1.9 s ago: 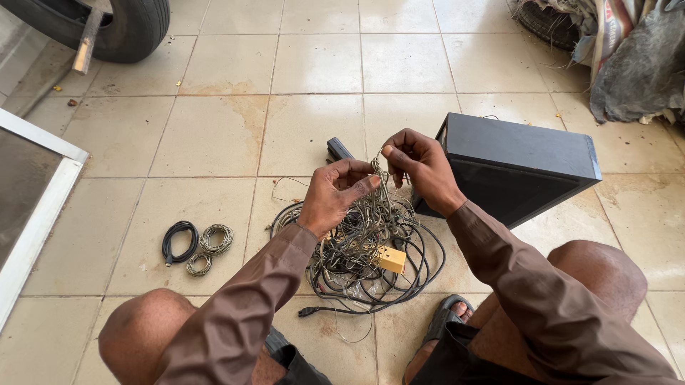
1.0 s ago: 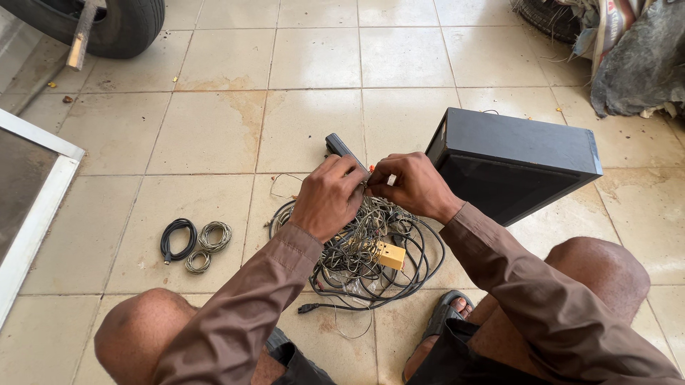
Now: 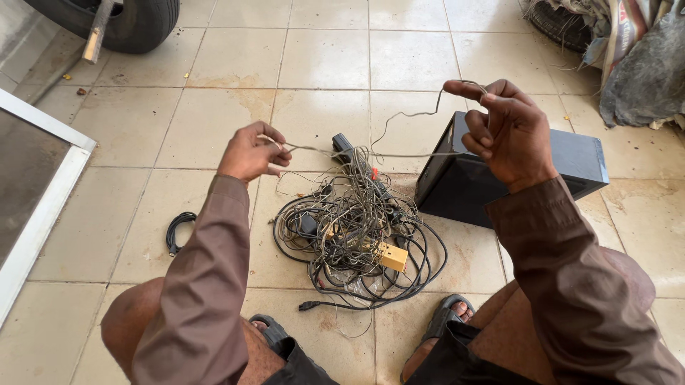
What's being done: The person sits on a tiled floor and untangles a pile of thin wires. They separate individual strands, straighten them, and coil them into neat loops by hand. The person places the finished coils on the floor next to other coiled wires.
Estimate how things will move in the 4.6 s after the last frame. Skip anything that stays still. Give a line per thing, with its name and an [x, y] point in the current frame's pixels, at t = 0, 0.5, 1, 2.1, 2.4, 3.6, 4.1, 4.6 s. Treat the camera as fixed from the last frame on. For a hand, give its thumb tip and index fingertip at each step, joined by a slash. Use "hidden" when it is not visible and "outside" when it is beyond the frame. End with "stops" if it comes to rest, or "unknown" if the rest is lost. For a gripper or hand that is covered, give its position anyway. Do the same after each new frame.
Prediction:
thin grey wire: [401, 155] [415, 118] [551, 50] [292, 108] [415, 30] [370, 68] [333, 72] [406, 51]
left hand: [280, 145]/[283, 140] [398, 207]/[395, 166] [343, 208]/[338, 221] [203, 91]/[241, 91] [383, 180]/[410, 208] [361, 141]/[375, 143] [272, 92]/[290, 84] [375, 157]/[386, 168]
right hand: [491, 103]/[499, 112] [426, 128]/[424, 131] [605, 63]/[596, 71] [366, 172]/[364, 196] [463, 59]/[428, 75] [411, 83]/[376, 92] [381, 168]/[371, 166] outside

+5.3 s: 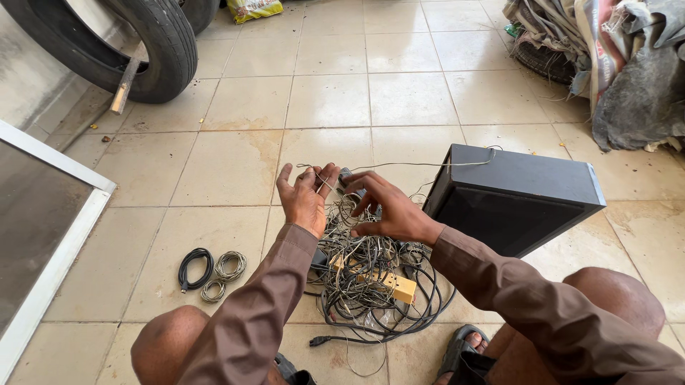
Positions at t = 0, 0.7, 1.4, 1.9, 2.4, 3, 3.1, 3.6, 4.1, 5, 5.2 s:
thin grey wire: [348, 169] [370, 164] [241, 120] [273, 127] [322, 146] [344, 158] [350, 160] [362, 153] [324, 178] [380, 138] [342, 149]
left hand: [308, 170]/[290, 165] [355, 177]/[362, 161] [223, 117]/[221, 128] [253, 126]/[253, 135] [307, 150]/[305, 156] [338, 171]/[337, 165] [344, 176]/[339, 171] [298, 149]/[307, 160] [219, 148]/[232, 158] [375, 203]/[379, 219] [296, 132]/[316, 140]
right hand: [355, 235]/[350, 196] [377, 149]/[377, 150] [334, 252]/[329, 230] [352, 178]/[344, 182] [408, 98]/[398, 105] [406, 183]/[391, 159] [384, 176]/[380, 162] [404, 156]/[396, 161] [394, 182]/[392, 174] [431, 57]/[419, 66] [394, 146]/[385, 132]

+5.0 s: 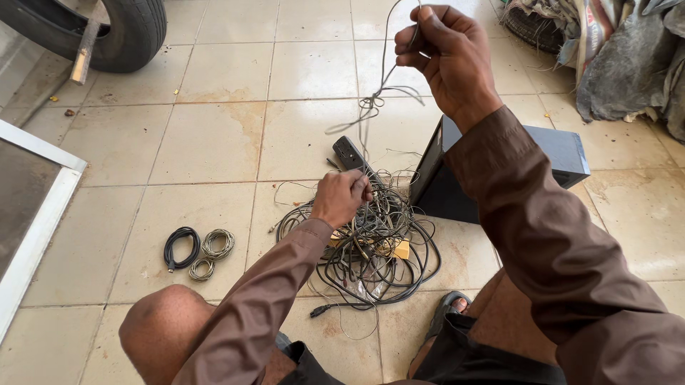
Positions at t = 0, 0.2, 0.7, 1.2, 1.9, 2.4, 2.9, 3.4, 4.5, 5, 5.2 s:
thin grey wire: [372, 103] [333, 114] [301, 131] [327, 159] [372, 162] [409, 134] [362, 134] [328, 96] [347, 147] [378, 154] [372, 147]
left hand: [366, 172]/[370, 189] [284, 95]/[305, 104] [207, 100]/[218, 93] [304, 126]/[315, 130] [378, 218]/[371, 217] [394, 189]/[388, 170] [329, 144]/[327, 139] [229, 105]/[231, 107] [325, 135]/[326, 138] [350, 168]/[344, 163] [330, 146]/[327, 144]
right hand: [428, 11]/[414, 21] [387, 111]/[377, 97] [384, 161]/[382, 169] [407, 148]/[398, 144] [382, 145]/[377, 140] [424, 89]/[423, 86] [435, 132]/[434, 129] [486, 95]/[490, 93] [367, 190]/[364, 184] [403, 150]/[399, 149] [405, 145]/[402, 147]

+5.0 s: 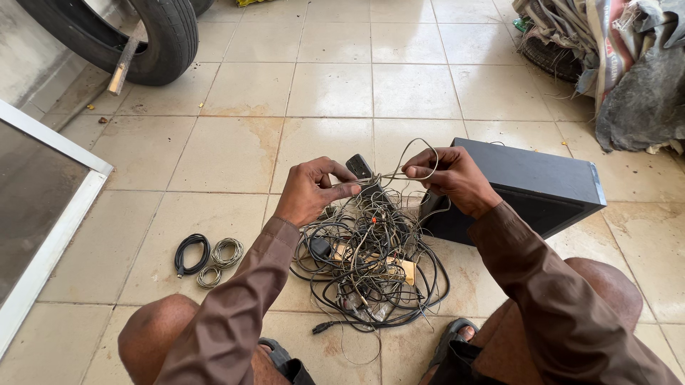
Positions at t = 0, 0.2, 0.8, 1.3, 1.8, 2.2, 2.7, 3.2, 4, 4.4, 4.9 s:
thin grey wire: [385, 176] [380, 169] [389, 174] [379, 137] [372, 133] [389, 157] [331, 156] [372, 159] [314, 151] [301, 166] [377, 142]
left hand: [357, 189]/[352, 183] [338, 167]/[336, 165] [367, 197]/[368, 189] [236, 135]/[240, 147] [195, 160]/[189, 166] [365, 177]/[359, 155] [233, 139]/[248, 146] [376, 195]/[371, 211] [286, 130]/[301, 121] [226, 129]/[240, 119] [378, 190]/[365, 151]
right hand: [411, 173]/[407, 173] [413, 169]/[410, 170] [419, 159]/[414, 165] [476, 134]/[473, 143] [552, 100]/[545, 112] [405, 147]/[403, 155] [406, 175]/[406, 179] [392, 157]/[379, 163] [356, 220]/[342, 206] [367, 205]/[360, 220] [401, 147]/[389, 161]

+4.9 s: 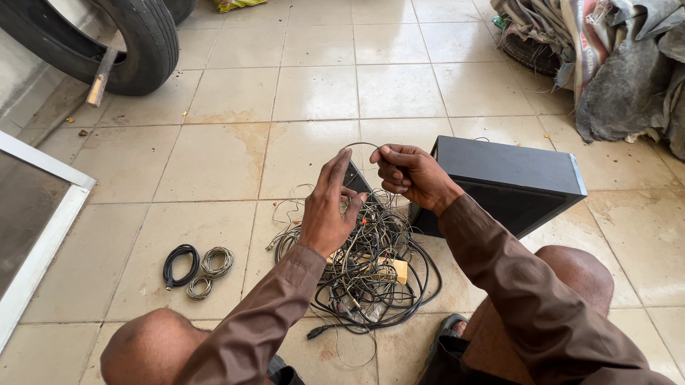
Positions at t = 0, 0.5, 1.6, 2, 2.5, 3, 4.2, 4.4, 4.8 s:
thin grey wire: [362, 143] [352, 156] [364, 177] [362, 197] [389, 162] [420, 142] [368, 207] [375, 183] [376, 177]
left hand: [365, 192]/[350, 153] [329, 167]/[321, 173] [352, 181]/[354, 172] [344, 175]/[344, 169] [339, 177]/[339, 169] [351, 203]/[355, 187] [348, 182]/[350, 182] [350, 182]/[353, 189] [353, 180]/[356, 197]
right hand: [386, 148]/[375, 162] [372, 172]/[365, 187] [379, 178]/[363, 186] [376, 218]/[351, 212] [392, 182]/[371, 157] [415, 150]/[421, 120] [389, 221]/[346, 208] [392, 201]/[358, 188] [396, 166]/[366, 182]

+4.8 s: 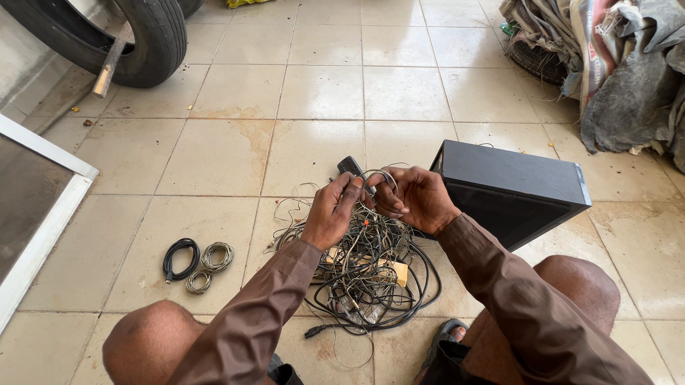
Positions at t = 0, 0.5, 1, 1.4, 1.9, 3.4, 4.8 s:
thin grey wire: [383, 179] [371, 172] [370, 182] [369, 194] [374, 201] [426, 135] [359, 181]
left hand: [360, 181]/[362, 198] [351, 178]/[365, 183] [366, 186]/[367, 197] [366, 192]/[358, 204] [367, 197]/[361, 207] [369, 212]/[366, 208] [347, 180]/[347, 181]
right hand: [403, 168]/[373, 183] [390, 163]/[384, 170] [377, 178]/[369, 178] [378, 190]/[370, 193] [373, 191]/[369, 211] [456, 126]/[447, 146] [374, 181]/[366, 205]

